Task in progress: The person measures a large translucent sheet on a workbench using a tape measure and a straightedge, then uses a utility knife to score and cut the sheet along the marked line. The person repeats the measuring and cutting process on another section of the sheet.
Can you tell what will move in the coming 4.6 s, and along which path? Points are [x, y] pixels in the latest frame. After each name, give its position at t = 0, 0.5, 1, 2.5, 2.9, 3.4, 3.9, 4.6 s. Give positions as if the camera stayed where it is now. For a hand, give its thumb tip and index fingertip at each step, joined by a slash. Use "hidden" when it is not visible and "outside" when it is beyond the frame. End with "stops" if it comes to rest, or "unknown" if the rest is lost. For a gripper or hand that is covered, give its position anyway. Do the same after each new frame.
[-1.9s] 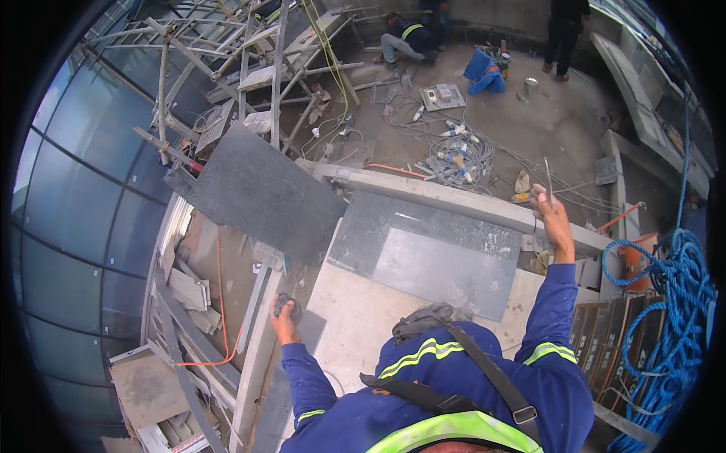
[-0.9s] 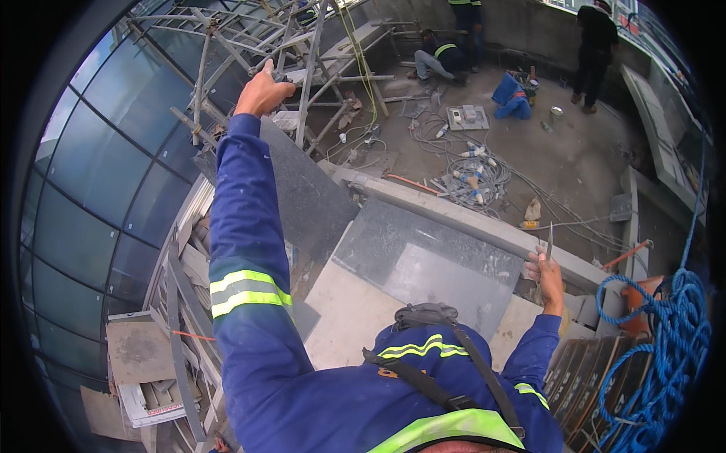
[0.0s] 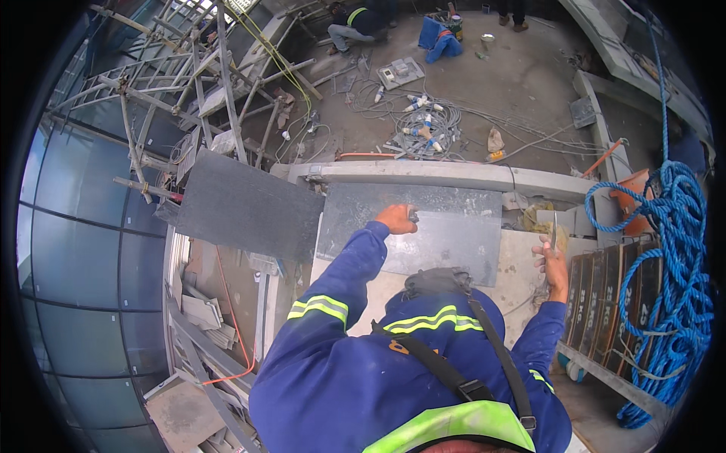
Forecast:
tape measure with green blade: [412, 216] [412, 236] [391, 245] [347, 312] [355, 303] [351, 293] [343, 265] [351, 300]
metal knife: [554, 238] [436, 220] [409, 214] [476, 206] [459, 255] [492, 238] [485, 220] [473, 269]
left hand: [413, 231]/[415, 209] [419, 241]/[414, 221] [401, 261]/[394, 222] [353, 308]/[352, 303] [362, 300]/[361, 290] [361, 296]/[357, 287] [349, 274]/[347, 262] [359, 299]/[357, 293]
right hand: [546, 241]/[541, 238] [429, 242]/[428, 229] [391, 231]/[403, 228] [463, 210]/[456, 211] [456, 261]/[456, 263] [497, 226]/[484, 224] [486, 210]/[472, 210] [469, 278]/[469, 282]

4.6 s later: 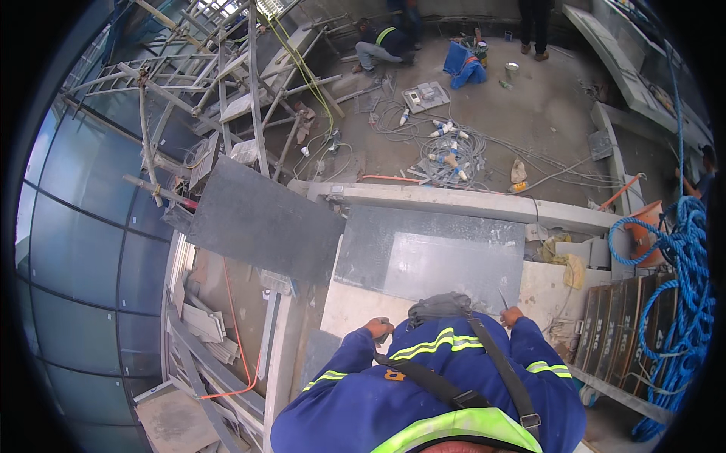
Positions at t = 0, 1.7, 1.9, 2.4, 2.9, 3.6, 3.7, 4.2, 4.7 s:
tape measure with green blade: [383, 330] [336, 259] [251, 247] [271, 211] [269, 203] [355, 278] [391, 282] [438, 271] [420, 293]
metal knife: [504, 302] [510, 322] [516, 315] [520, 302] [507, 324] [503, 292] [498, 279] [456, 250] [492, 242]
left hand: [394, 330]/[389, 323] [348, 254]/[323, 233] [258, 239]/[234, 241] [279, 199]/[263, 183] [275, 190]/[256, 176] [362, 280]/[352, 263] [395, 287]/[387, 265] [444, 283]/[440, 244] [429, 303]/[432, 285]
right hand: [500, 312]/[499, 315] [507, 316]/[506, 319] [510, 320]/[509, 322] [515, 303]/[514, 305] [500, 324]/[499, 326] [496, 295]/[496, 296] [488, 284]/[488, 283] [448, 271]/[448, 265] [478, 260]/[479, 260]

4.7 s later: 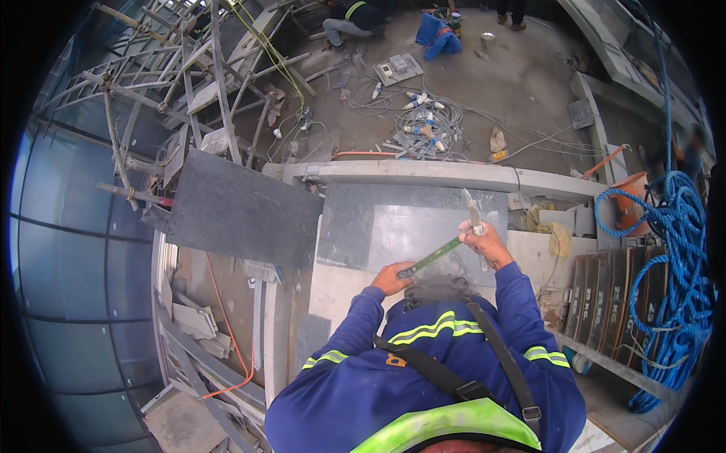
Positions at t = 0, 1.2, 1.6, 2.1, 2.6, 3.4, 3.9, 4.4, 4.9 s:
tape measure with green blade: [404, 273] [402, 278] [282, 260] [247, 254] [283, 185] [387, 266] [405, 271] [415, 277] [391, 300]
metal knife: [474, 217] [453, 213] [495, 202] [478, 236] [443, 232] [594, 424] [659, 399] [563, 219] [428, 233]
left hand: [414, 282]/[415, 264] [412, 282]/[407, 267] [284, 248]/[283, 252] [246, 242]/[245, 240] [287, 169]/[288, 171] [407, 261]/[406, 260] [419, 265]/[416, 263] [431, 272]/[427, 272] [402, 297]/[398, 296]
right hand: [461, 237]/[462, 237] [435, 227]/[440, 232] [480, 212]/[479, 212] [466, 248]/[465, 249] [429, 257]/[424, 251] outside/[549, 442] [627, 412]/[630, 398] [545, 224]/[540, 224] [415, 243]/[419, 251]

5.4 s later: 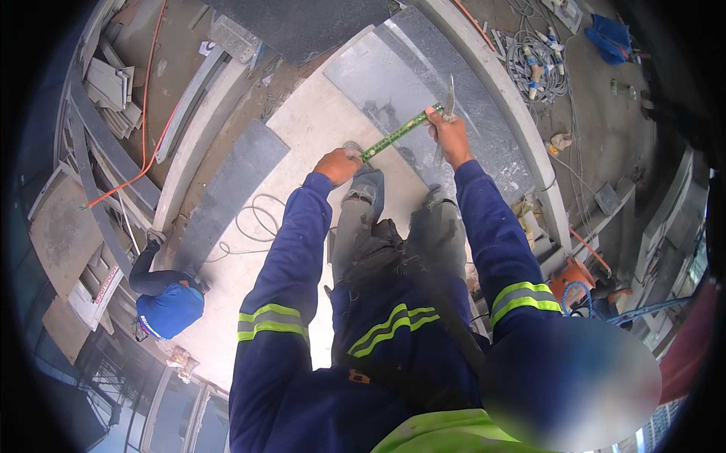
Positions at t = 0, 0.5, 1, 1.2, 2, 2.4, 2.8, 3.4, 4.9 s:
tape measure with green blade: [353, 154] [319, 106] [317, 91] stops
metal knife: [447, 111] [392, 69] [382, 55] [381, 50] [388, 40] [386, 42] [386, 41] [390, 37] [391, 35]
left hand: [360, 162]/[357, 159] [324, 112]/[324, 114] [322, 91]/[321, 93] [322, 88]/[321, 89] [323, 87]/[324, 86] [316, 92]/[316, 92] [322, 87]/[321, 87] stops
right hand: [428, 110]/[427, 124] [378, 63]/[378, 73] [371, 51]/[373, 56] [370, 48]/[372, 54] [377, 42]/[380, 46] [376, 40]/[378, 45] [375, 40]/[376, 44] [379, 38]/[381, 41] [401, 42]/[395, 34]

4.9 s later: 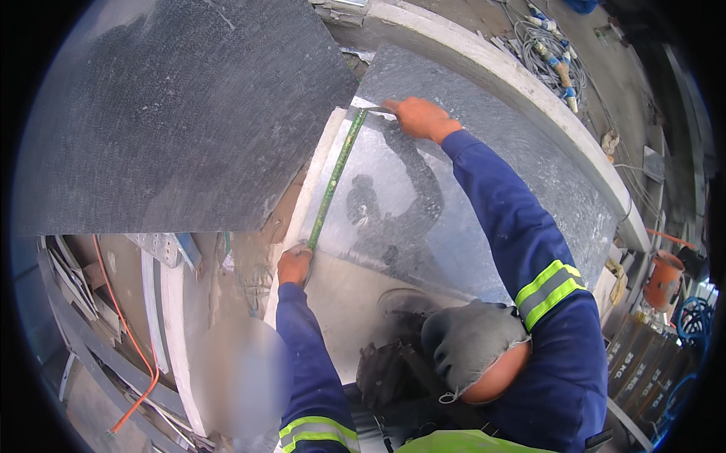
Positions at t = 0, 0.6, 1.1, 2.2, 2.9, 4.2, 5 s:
tape measure with green blade: [303, 255] [299, 252] [298, 251] [299, 250] [306, 244] [326, 260] [336, 281]
metal knife: [380, 110] [391, 119] [348, 127] [356, 133] [329, 242] [319, 242] [322, 245]
left hand: [309, 250]/[305, 247] [305, 249]/[301, 247] [304, 247]/[299, 244] [305, 247]/[302, 246] [309, 244]/[304, 244] [330, 261]/[327, 259] [338, 280]/[337, 276]
right hand: [406, 117]/[386, 106] [398, 130]/[398, 121] [342, 143]/[354, 151] [341, 138]/[346, 148] [354, 256]/[329, 239] stops

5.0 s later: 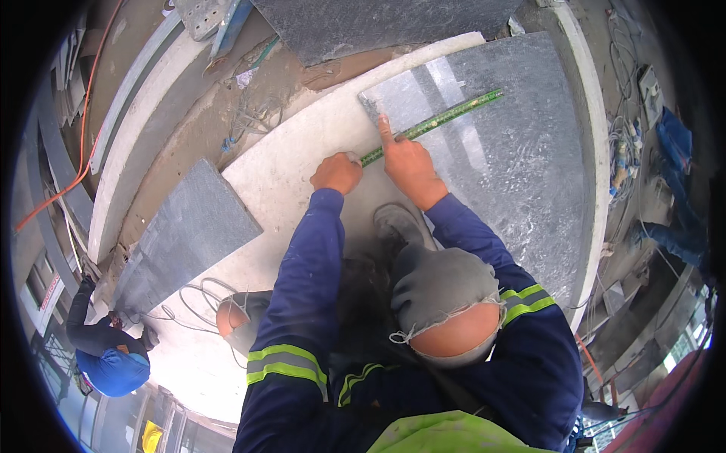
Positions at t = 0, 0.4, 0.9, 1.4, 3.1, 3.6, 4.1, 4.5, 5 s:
tape measure with green blade: [351, 162] [356, 196] [418, 217] [286, 375] [447, 416] [473, 412] [464, 400] [457, 365] [458, 346]
metal knife: [378, 118] [496, 188] [699, 257] hidden [495, 444] [504, 446] [525, 412] [535, 370] [518, 349]
left hand: [356, 162]/[353, 158] [367, 196]/[362, 191] [429, 243]/[407, 197] [298, 398]/[299, 358] [465, 410]/[461, 402] [487, 408]/[482, 401] [472, 398]/[464, 393] [465, 363]/[461, 359] [465, 344]/[463, 342]
right hand: [394, 150]/[385, 114] [491, 206]/[503, 179] [696, 268]/[698, 253] [701, 247]/[693, 241] [490, 450]/[486, 444] [500, 451]/[498, 445] [521, 418]/[523, 410] [531, 376]/[532, 370] [514, 354]/[516, 349]

